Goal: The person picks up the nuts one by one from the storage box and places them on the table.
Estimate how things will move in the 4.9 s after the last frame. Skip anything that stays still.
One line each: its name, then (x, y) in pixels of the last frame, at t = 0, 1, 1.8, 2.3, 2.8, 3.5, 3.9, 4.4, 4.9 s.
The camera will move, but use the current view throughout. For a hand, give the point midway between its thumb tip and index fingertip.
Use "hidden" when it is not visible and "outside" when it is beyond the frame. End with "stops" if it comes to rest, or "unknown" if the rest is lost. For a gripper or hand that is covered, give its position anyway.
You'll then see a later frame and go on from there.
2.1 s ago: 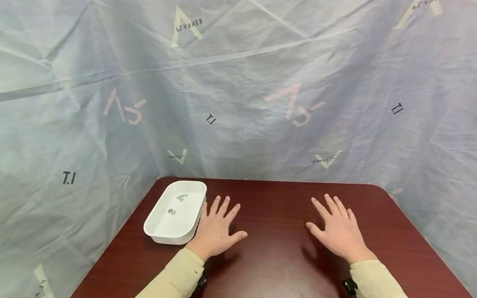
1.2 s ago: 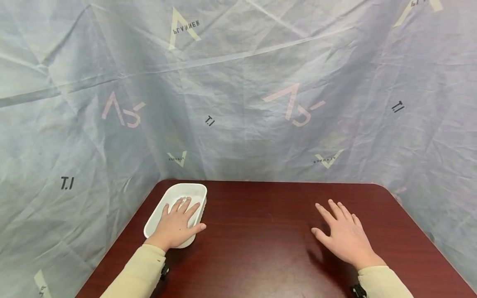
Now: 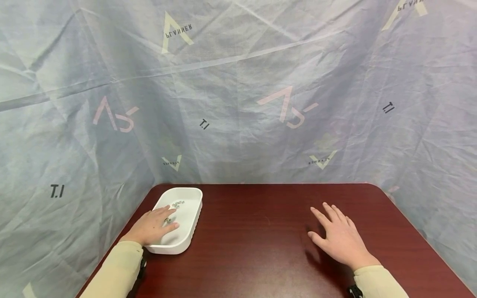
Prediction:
white plastic storage box: (174, 219) (197, 218) (222, 220) (242, 227) (259, 232) (276, 234) stops
left hand: (177, 218) (193, 225) (214, 246) (226, 259) (239, 266) (256, 268) stops

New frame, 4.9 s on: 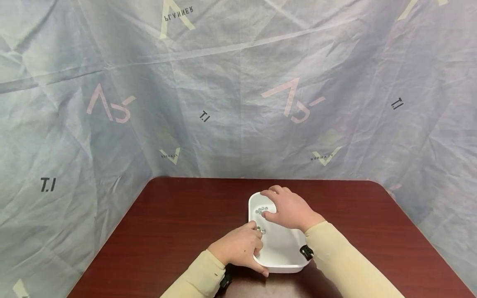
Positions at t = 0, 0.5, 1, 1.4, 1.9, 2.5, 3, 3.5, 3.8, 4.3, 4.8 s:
small metal nut: (259, 228) hidden hidden hidden hidden (260, 228) (263, 226) (264, 223) (270, 217) (278, 206) (294, 204)
right hand: (263, 205) (259, 222) (259, 231) (259, 231) (259, 232) (261, 232) (263, 227) (265, 225) (270, 219) (277, 209) (291, 206)

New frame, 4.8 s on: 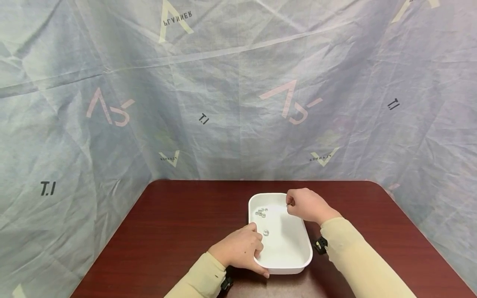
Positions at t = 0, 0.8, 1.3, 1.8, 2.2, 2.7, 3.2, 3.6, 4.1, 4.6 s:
small metal nut: (291, 204) (312, 213) (313, 218) (313, 217) hidden hidden hidden hidden hidden (313, 217)
right hand: (290, 207) (312, 216) (315, 221) (314, 220) (313, 217) (310, 216) (300, 205) (285, 201) (268, 208) (264, 222)

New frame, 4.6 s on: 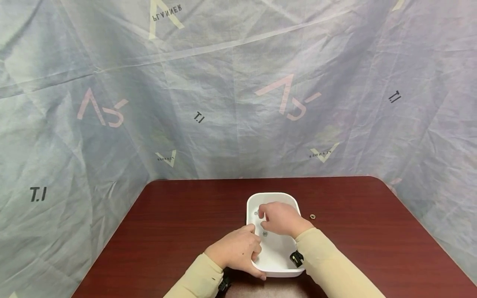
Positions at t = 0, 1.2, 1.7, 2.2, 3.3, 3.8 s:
small metal nut: (265, 233) (264, 232) (265, 231) (265, 230) (271, 213) (291, 204)
right hand: (263, 222) (267, 234) (269, 235) (268, 233) (273, 215) (293, 207)

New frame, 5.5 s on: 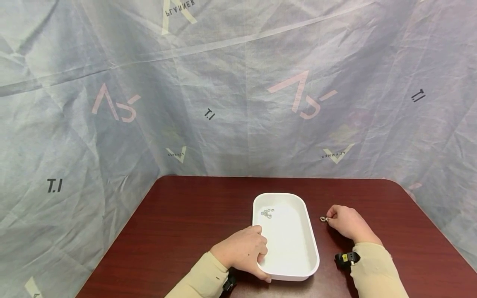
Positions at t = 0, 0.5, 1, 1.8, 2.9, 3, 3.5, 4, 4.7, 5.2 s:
right hand: (331, 221) (330, 218) (321, 214) (306, 209) (275, 214) (273, 214) (271, 218) (272, 222) (275, 225) (277, 227)

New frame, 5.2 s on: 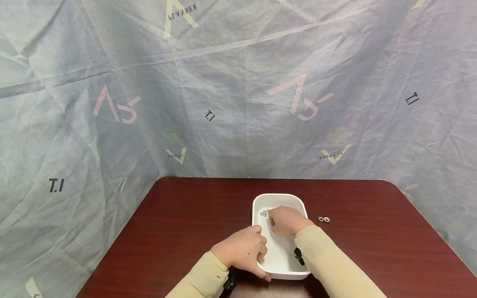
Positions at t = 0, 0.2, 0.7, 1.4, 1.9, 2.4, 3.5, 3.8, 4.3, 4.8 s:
small metal nut: (272, 223) (272, 224) (272, 222) (276, 216) (287, 207) (305, 205) (325, 209) (330, 213) (331, 217) (332, 219)
right hand: (276, 227) (277, 227) (277, 227) (278, 218) (288, 208) (306, 206) (328, 212) (332, 215) (334, 219) (333, 219)

